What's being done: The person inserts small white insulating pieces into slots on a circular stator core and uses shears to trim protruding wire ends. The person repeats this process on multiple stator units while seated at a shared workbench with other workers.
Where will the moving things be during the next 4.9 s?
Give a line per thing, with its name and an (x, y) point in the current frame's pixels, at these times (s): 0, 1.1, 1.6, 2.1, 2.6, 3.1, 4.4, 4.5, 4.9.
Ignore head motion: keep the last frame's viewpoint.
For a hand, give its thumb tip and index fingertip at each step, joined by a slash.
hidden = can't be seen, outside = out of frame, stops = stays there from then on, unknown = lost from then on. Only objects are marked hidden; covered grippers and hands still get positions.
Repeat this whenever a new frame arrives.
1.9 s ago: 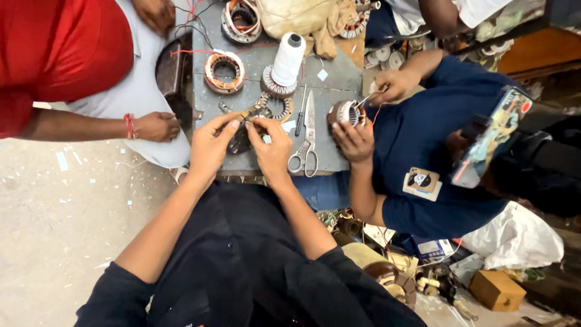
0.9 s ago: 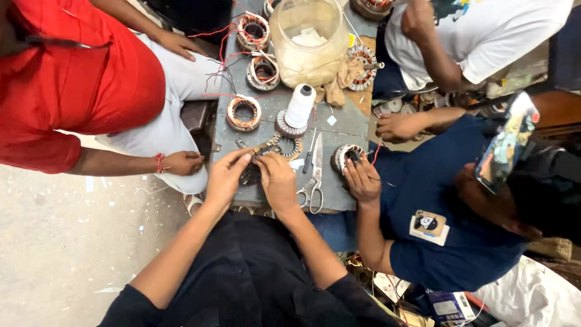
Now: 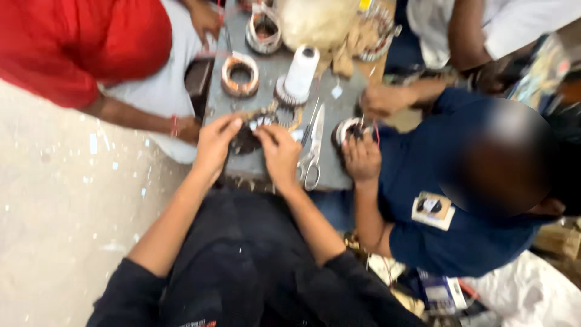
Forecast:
dark slotted stator core with shaft: (247, 134) (244, 140) (248, 137) (251, 132) (253, 126) (254, 124) (272, 124) stops
large metal shears: (312, 153) (312, 153) (312, 153) (312, 153) (312, 153) (312, 153) (336, 123) (332, 124) (294, 160)
small white insulating piece: hidden hidden hidden (292, 136) (292, 136) (291, 129) (285, 131) (282, 125) (278, 110)
left hand: (238, 124)/(243, 118) (236, 124)/(244, 113) (236, 123)/(239, 114) (251, 132)/(244, 115) (256, 120)/(249, 107) (255, 116)/(246, 105) (281, 139)/(284, 133) (280, 134)/(283, 128) (283, 121)/(286, 107)
right hand: (260, 133)/(262, 126) (247, 137)/(250, 131) (258, 138)/(260, 132) (300, 145)/(303, 140) (290, 140)/(293, 131) (296, 135)/(298, 130) (318, 160)/(332, 143) (319, 160)/(335, 144) (278, 191)/(297, 167)

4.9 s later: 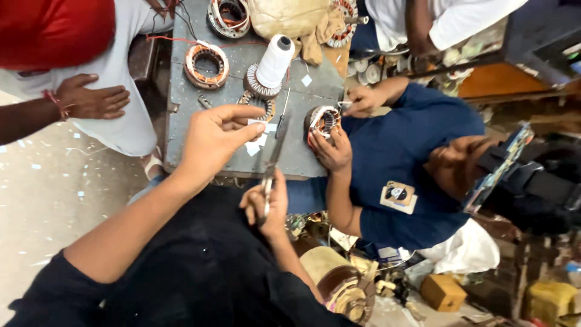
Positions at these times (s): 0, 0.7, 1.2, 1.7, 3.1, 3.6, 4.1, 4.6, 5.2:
dark slotted stator core with shaft: (243, 124) (243, 124) (243, 124) (243, 124) (243, 124) (243, 124) (227, 140) (230, 142) (235, 138)
large metal shears: (271, 168) (268, 164) (267, 160) (312, 137) (298, 148) stops
small white insulating piece: (257, 124) (259, 136) (261, 134) hidden (246, 176) (239, 165) (239, 137) (237, 130) (243, 132)
left hand: (260, 129)/(261, 113) (270, 136)/(269, 118) (269, 136)/(269, 120) (257, 160)/(258, 158) (242, 175)/(240, 175) (230, 160)/(232, 156) (225, 137)/(224, 125) (229, 131)/(232, 121) (233, 131)/(235, 120)
right hand: (252, 193)/(270, 166) (248, 200)/(266, 156) (248, 191)/(267, 154) (287, 153)/(316, 140) (246, 177)/(247, 170) (244, 167)/(246, 158) (241, 141)/(245, 134) (240, 135)/(244, 130) (245, 141)/(249, 132)

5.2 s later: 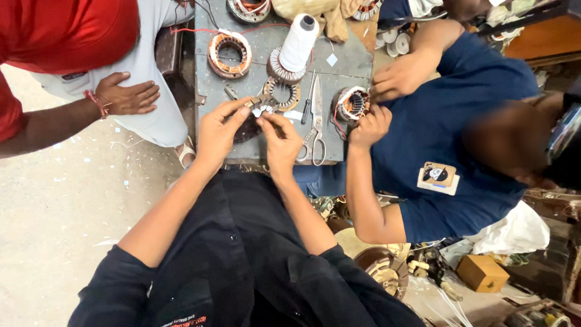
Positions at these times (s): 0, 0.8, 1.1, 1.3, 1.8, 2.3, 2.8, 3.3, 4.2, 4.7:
dark slotted stator core with shaft: (249, 119) (256, 117) (263, 114) stops
large metal shears: (315, 125) (315, 125) (315, 125) (315, 125) (315, 125) (325, 116) (326, 133) (283, 155) (276, 145) (318, 126)
small white insulating piece: (293, 115) (294, 114) (296, 114) (297, 115) (284, 121) (279, 120) (277, 112) (281, 110) (275, 114) (277, 123)
left hand: (247, 112)/(249, 100) (248, 113)/(246, 97) (258, 111)/(251, 95) (258, 111)/(250, 97) (278, 125)/(279, 109) (278, 124)/(279, 115) (275, 117)/(278, 107) (285, 106)/(285, 86) (284, 111)/(283, 89) (270, 123)/(274, 116)
right hand: (261, 122)/(265, 112) (299, 115)/(300, 109) (300, 121)/(301, 112) (301, 120)/(301, 114) (287, 134)/(290, 127) (314, 139)/(327, 122) (300, 158)/(322, 136) (271, 184)/(281, 136) (263, 167)/(283, 128) (298, 139)/(326, 119)

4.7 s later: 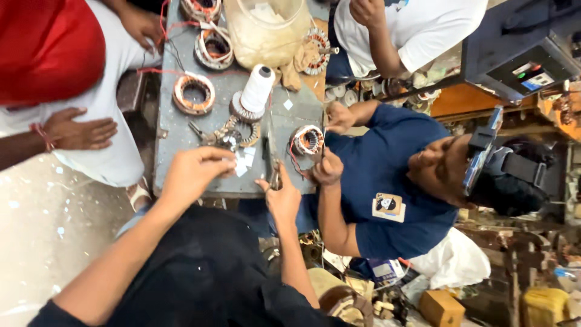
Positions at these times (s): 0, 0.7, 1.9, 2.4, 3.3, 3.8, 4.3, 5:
dark slotted stator core with shaft: (225, 141) (225, 141) (225, 141) (225, 141) (225, 141) (238, 154) (239, 165) (240, 165)
large metal shears: (273, 162) (287, 162) stops
small white insulating piece: (236, 159) hidden (230, 162) (212, 178) (226, 170) (242, 162) (243, 155) (243, 157)
left hand: (229, 162)/(233, 157) (246, 192)/(249, 186) (224, 167)/(225, 161) (213, 180)/(208, 180) (220, 172)/(223, 169) (213, 158)/(213, 145) (229, 156)/(234, 147) (227, 158)/(232, 148)
right hand: (256, 181)/(281, 162) (254, 173)/(250, 178) (235, 168)/(233, 158) (219, 181)/(216, 175) (233, 180)/(234, 172) (242, 167)/(246, 159) (246, 160)/(249, 153) (246, 162)/(249, 157)

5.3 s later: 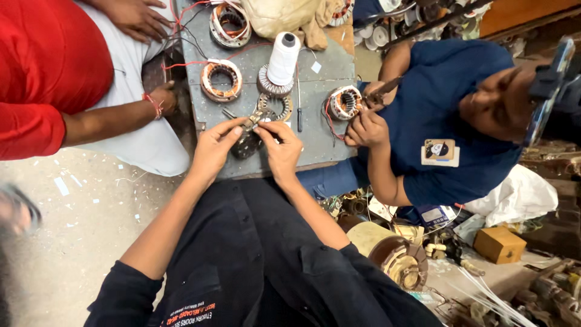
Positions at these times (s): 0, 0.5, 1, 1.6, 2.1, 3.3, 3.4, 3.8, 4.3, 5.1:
dark slotted stator core with shaft: (250, 135) (224, 135) (216, 136) (230, 130) (248, 126) (253, 125) (254, 124) (253, 129) stops
thin black-handled screwdriver: (299, 109) (277, 98) (289, 110) (265, 129) (264, 127) (261, 128) (260, 128) (257, 134) (254, 136) (256, 141)
left hand: (241, 131)/(245, 120) (237, 129)/(238, 110) (233, 127)/(229, 112) (231, 131)/(230, 115) (235, 139)/(234, 120) (240, 136)/(237, 121) stops
right hand: (259, 131)/(262, 126) (293, 106)/(297, 92) (312, 110)/(310, 97) (280, 136)/(277, 129) (268, 150)/(262, 134) (262, 140)/(257, 128) (262, 141)/(257, 130) (262, 144)/(257, 134) (256, 142)/(253, 132) (258, 149)/(253, 135)

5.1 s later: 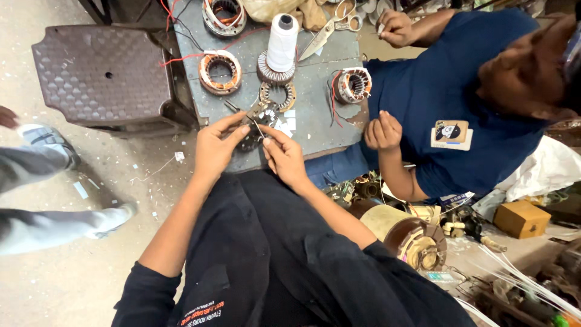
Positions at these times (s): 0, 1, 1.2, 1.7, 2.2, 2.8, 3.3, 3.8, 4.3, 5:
dark slotted stator core with shaft: (257, 125) (270, 112) stops
large metal shears: (329, 30) (329, 30) (342, 8) (343, 3) (295, 45) (209, 120) (253, 139) (253, 148) (328, 127) (313, 116)
thin black-handled screwdriver: (261, 134) (310, 87) stops
left hand: (247, 129)/(243, 114) (242, 128)/(239, 112) (233, 127)/(232, 113) (199, 127)/(200, 116) (244, 117)/(233, 86) (230, 129)/(244, 131) (262, 112)/(275, 106) (170, 93)/(216, 118) (208, 94)/(219, 93) (224, 124)/(231, 121)
right hand: (265, 141)/(258, 127) (331, 72)/(327, 50) (320, 37)/(315, 23) (331, 21)/(331, 4) (329, 51)/(344, 41) (259, 157)/(252, 141) (275, 158)/(277, 141) (277, 172)/(259, 146) (313, 135)/(331, 122) (299, 139)/(322, 128)

